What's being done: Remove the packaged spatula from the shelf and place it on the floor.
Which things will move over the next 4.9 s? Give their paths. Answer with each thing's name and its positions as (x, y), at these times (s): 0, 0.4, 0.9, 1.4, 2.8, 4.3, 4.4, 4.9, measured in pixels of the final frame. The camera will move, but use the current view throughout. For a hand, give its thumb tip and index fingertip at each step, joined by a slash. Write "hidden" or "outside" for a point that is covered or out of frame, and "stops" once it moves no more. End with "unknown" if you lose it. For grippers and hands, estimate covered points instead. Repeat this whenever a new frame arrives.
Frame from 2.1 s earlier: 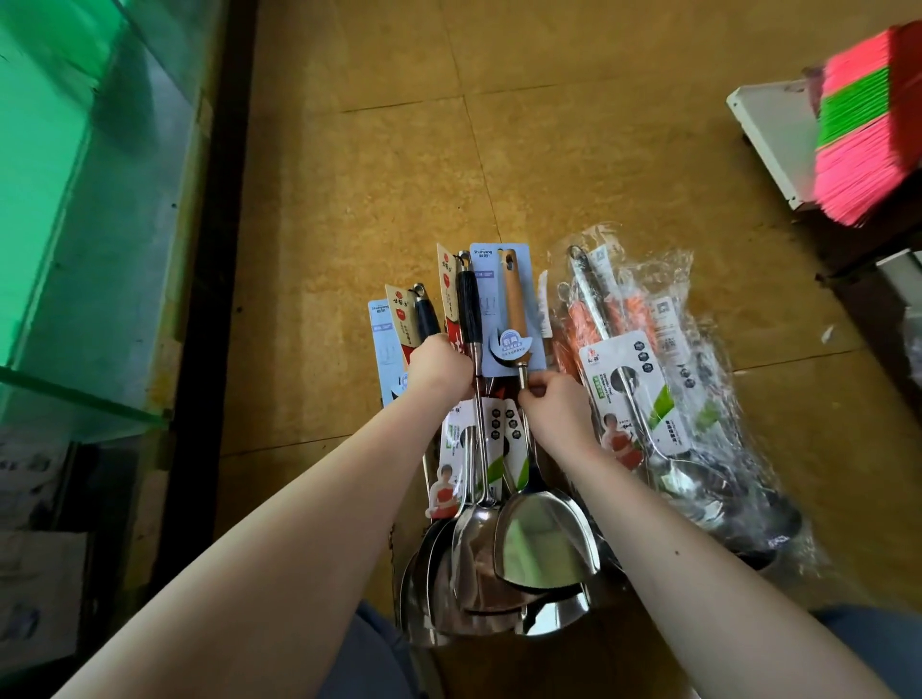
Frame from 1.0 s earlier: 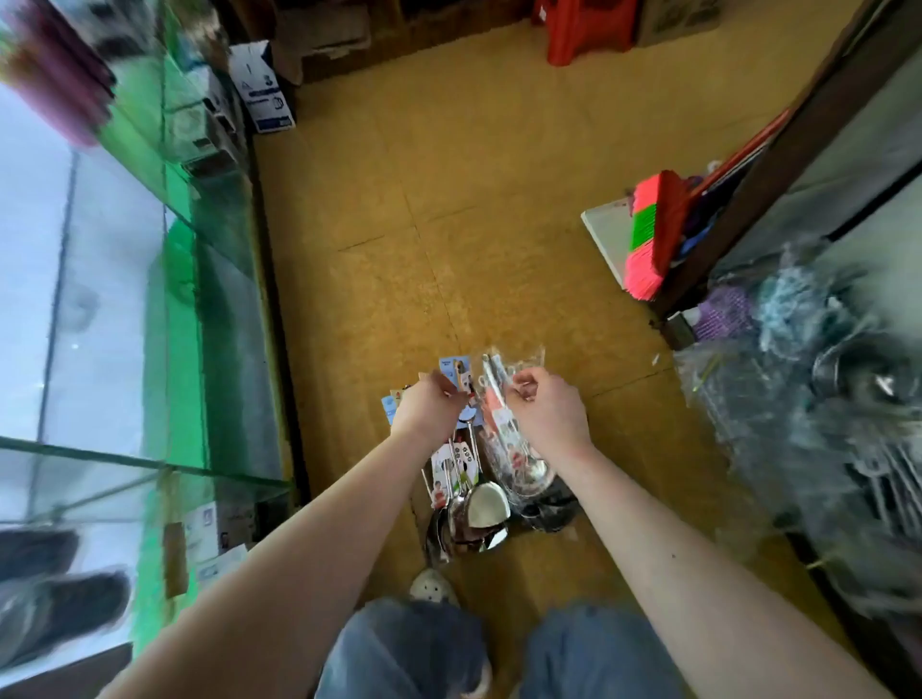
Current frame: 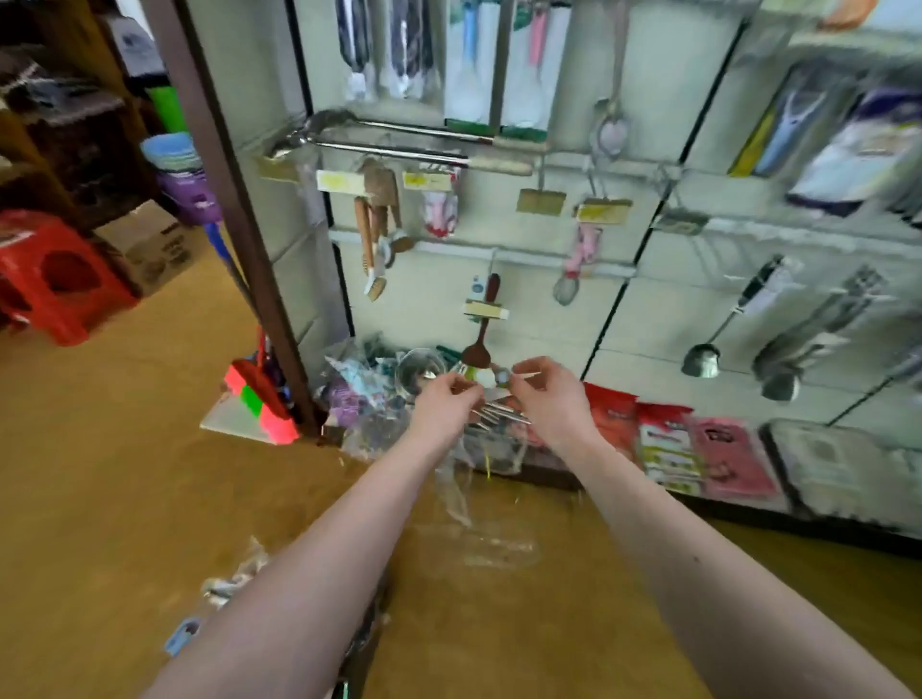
black-handled steel spatula with white card: (732, 319) (732, 319) (732, 319) (732, 319) (732, 319) (761, 356) (761, 356) (732, 361)
left hand: (482, 386)/(479, 390) (742, 389)/(739, 395) outside (882, 323)/(872, 330) (777, 312)/(742, 294) (802, 335)/(789, 325) (802, 339)/(790, 327) (774, 338)/(760, 323)
right hand: (511, 371)/(509, 368) (797, 382)/(787, 377) outside (900, 340)/(894, 338) (788, 326)/(796, 322) (820, 327)/(813, 321) (819, 326)/(816, 320) (770, 334)/(763, 331)

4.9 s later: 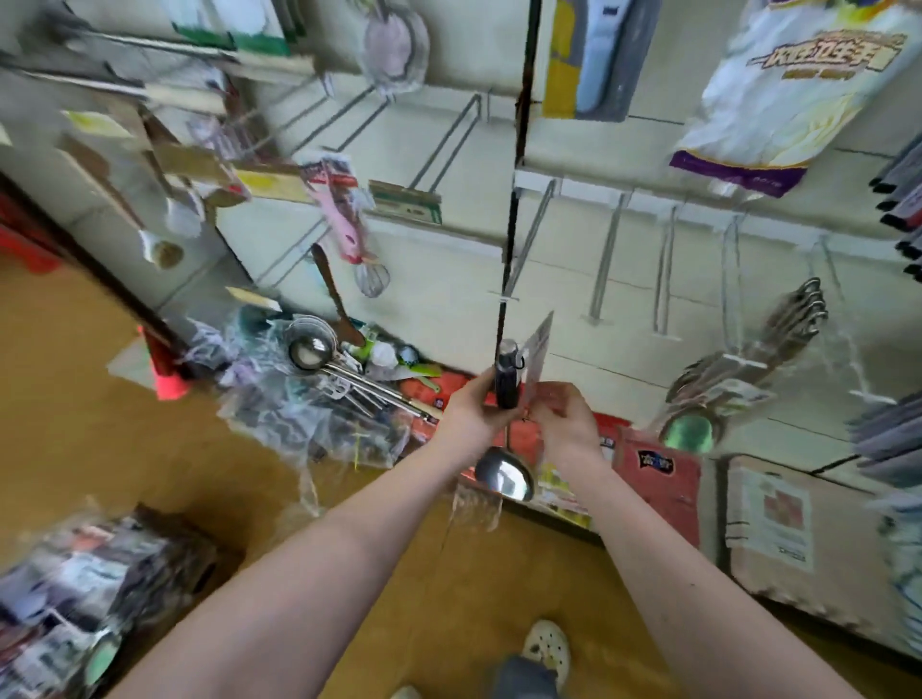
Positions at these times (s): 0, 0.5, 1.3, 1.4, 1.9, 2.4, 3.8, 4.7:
black-handled steel spatula with white card: (507, 418) (120, 479) outside outside outside outside (25, 649) (18, 661)
left hand: (525, 408)/(518, 378) (108, 454)/(71, 407) outside outside outside outside (30, 653)/(31, 650) (22, 667)/(26, 652)
right hand: (535, 396)/(536, 387) (137, 446)/(147, 425) outside outside outside outside (37, 649)/(42, 648) (39, 653)/(39, 659)

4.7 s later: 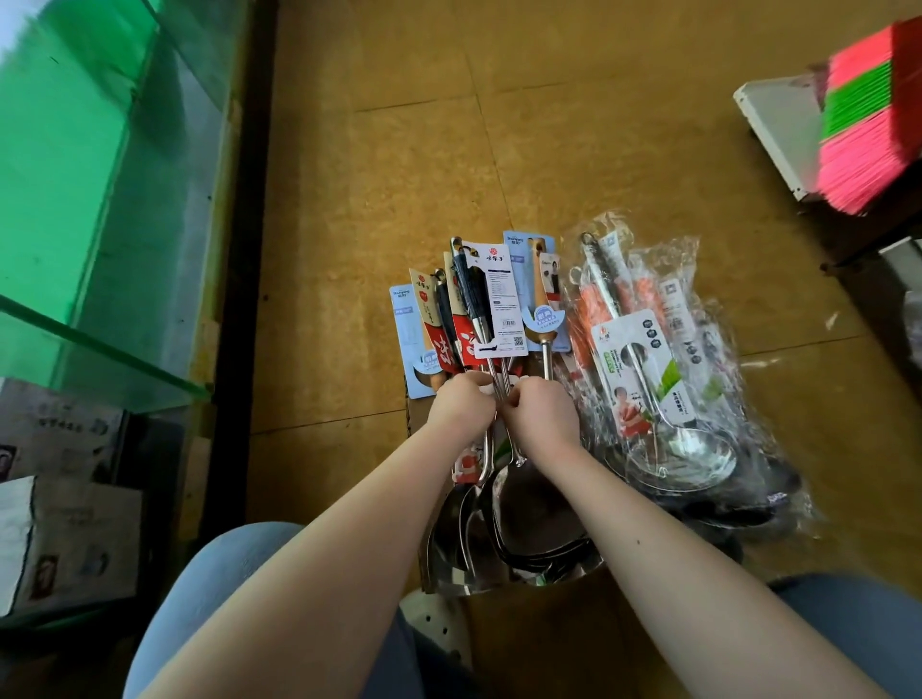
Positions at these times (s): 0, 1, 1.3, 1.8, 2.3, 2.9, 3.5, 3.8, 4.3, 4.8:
black-handled steel spatula with white card: (498, 389) (556, 414) (556, 414) (556, 414) hidden hidden hidden hidden hidden hidden
left hand: (484, 393)/(487, 372) outside unknown
right hand: (511, 400)/(510, 412) outside unknown

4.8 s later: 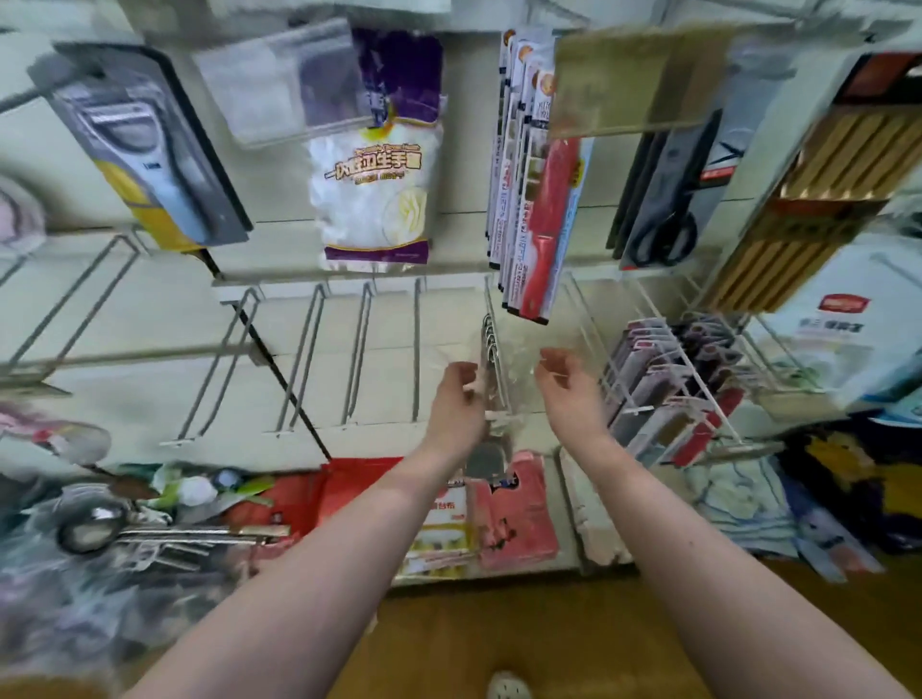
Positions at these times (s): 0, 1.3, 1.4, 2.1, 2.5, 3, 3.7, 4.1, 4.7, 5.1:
steel spatula in clear plastic wrap: (491, 396) (494, 400) (494, 402) (501, 469) (473, 482) (461, 454) (449, 444) (459, 466) (439, 525) (390, 524)
steel spatula in clear plastic wrap: hidden hidden hidden (492, 384) (492, 384) (492, 384) (488, 390) (496, 436) (472, 539) (458, 554)
left hand: (482, 381)/(474, 368) (494, 376)/(485, 367) (493, 378)/(486, 372) (520, 439)/(503, 426) (486, 439)/(465, 433) (460, 405)/(454, 405) (454, 401)/(447, 400) (471, 427)/(460, 426) (437, 489)/(430, 464) (396, 471)/(378, 446)
right hand: (542, 365)/(542, 352) (521, 375)/(523, 358) (524, 377)/(525, 361) (546, 412)/(527, 393) (535, 402)/(522, 391) (505, 380)/(513, 361) (484, 377)/(507, 365) (487, 411)/(512, 406) (483, 476)/(509, 452) (437, 457)/(465, 417)

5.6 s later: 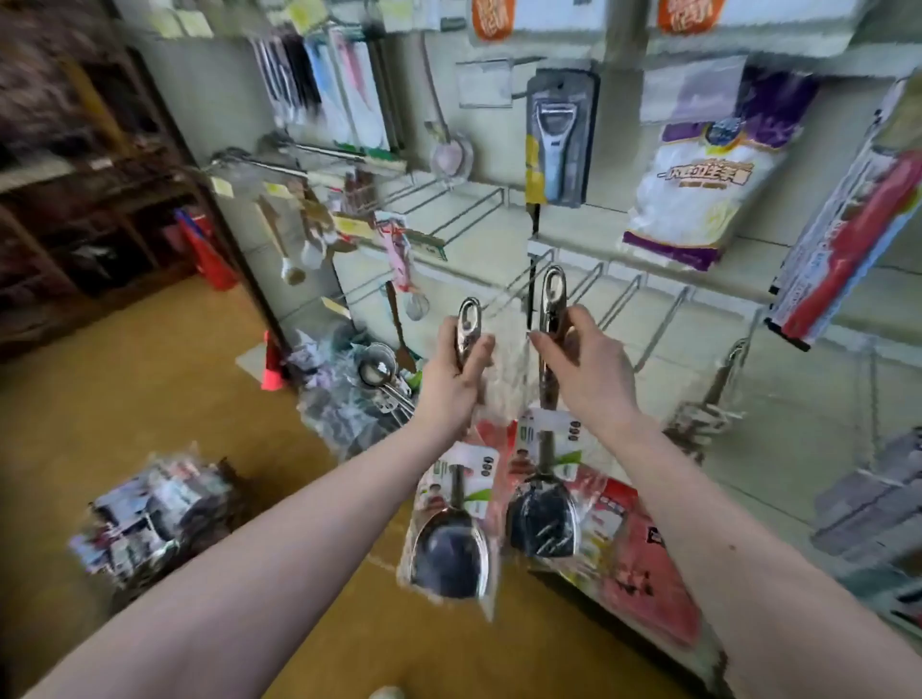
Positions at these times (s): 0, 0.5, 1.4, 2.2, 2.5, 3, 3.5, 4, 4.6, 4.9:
steel spatula in clear plastic wrap: (458, 454) (193, 527) outside outside outside outside outside (1, 492) (89, 519) (98, 526)
steel spatula in clear plastic wrap: (547, 418) (247, 435) outside outside outside outside outside (60, 470) (127, 510) (135, 517)
left hand: (492, 335)/(475, 327) (262, 411)/(246, 397) outside outside outside outside outside (31, 485)/(17, 487) (86, 499)/(73, 508) (97, 500)/(68, 518)
right hand: (532, 328)/(552, 312) (214, 356)/(239, 335) outside (1, 375)/outside outside outside/(9, 365) outside/(12, 422) (53, 479)/(75, 470) (116, 506)/(140, 489) (129, 512)/(145, 498)

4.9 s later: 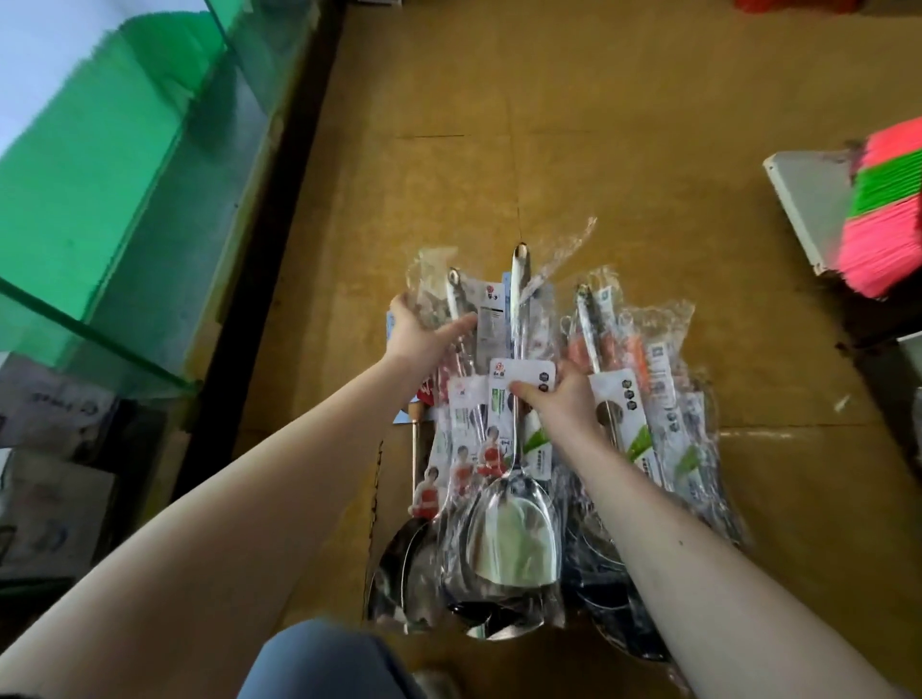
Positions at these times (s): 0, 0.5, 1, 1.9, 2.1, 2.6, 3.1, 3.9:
steel spatula in clear plastic wrap: (473, 425) (483, 433) (503, 433) (503, 433) (503, 433) hidden hidden hidden
steel spatula in clear plastic wrap: (516, 411) (514, 431) (527, 439) (527, 439) (527, 439) hidden hidden hidden
left hand: (482, 314)/(409, 296) (475, 334)/(406, 294) (454, 370)/(417, 343) unknown
right hand: (508, 383)/(539, 363) (517, 372)/(566, 322) (523, 380)/(539, 346) unknown

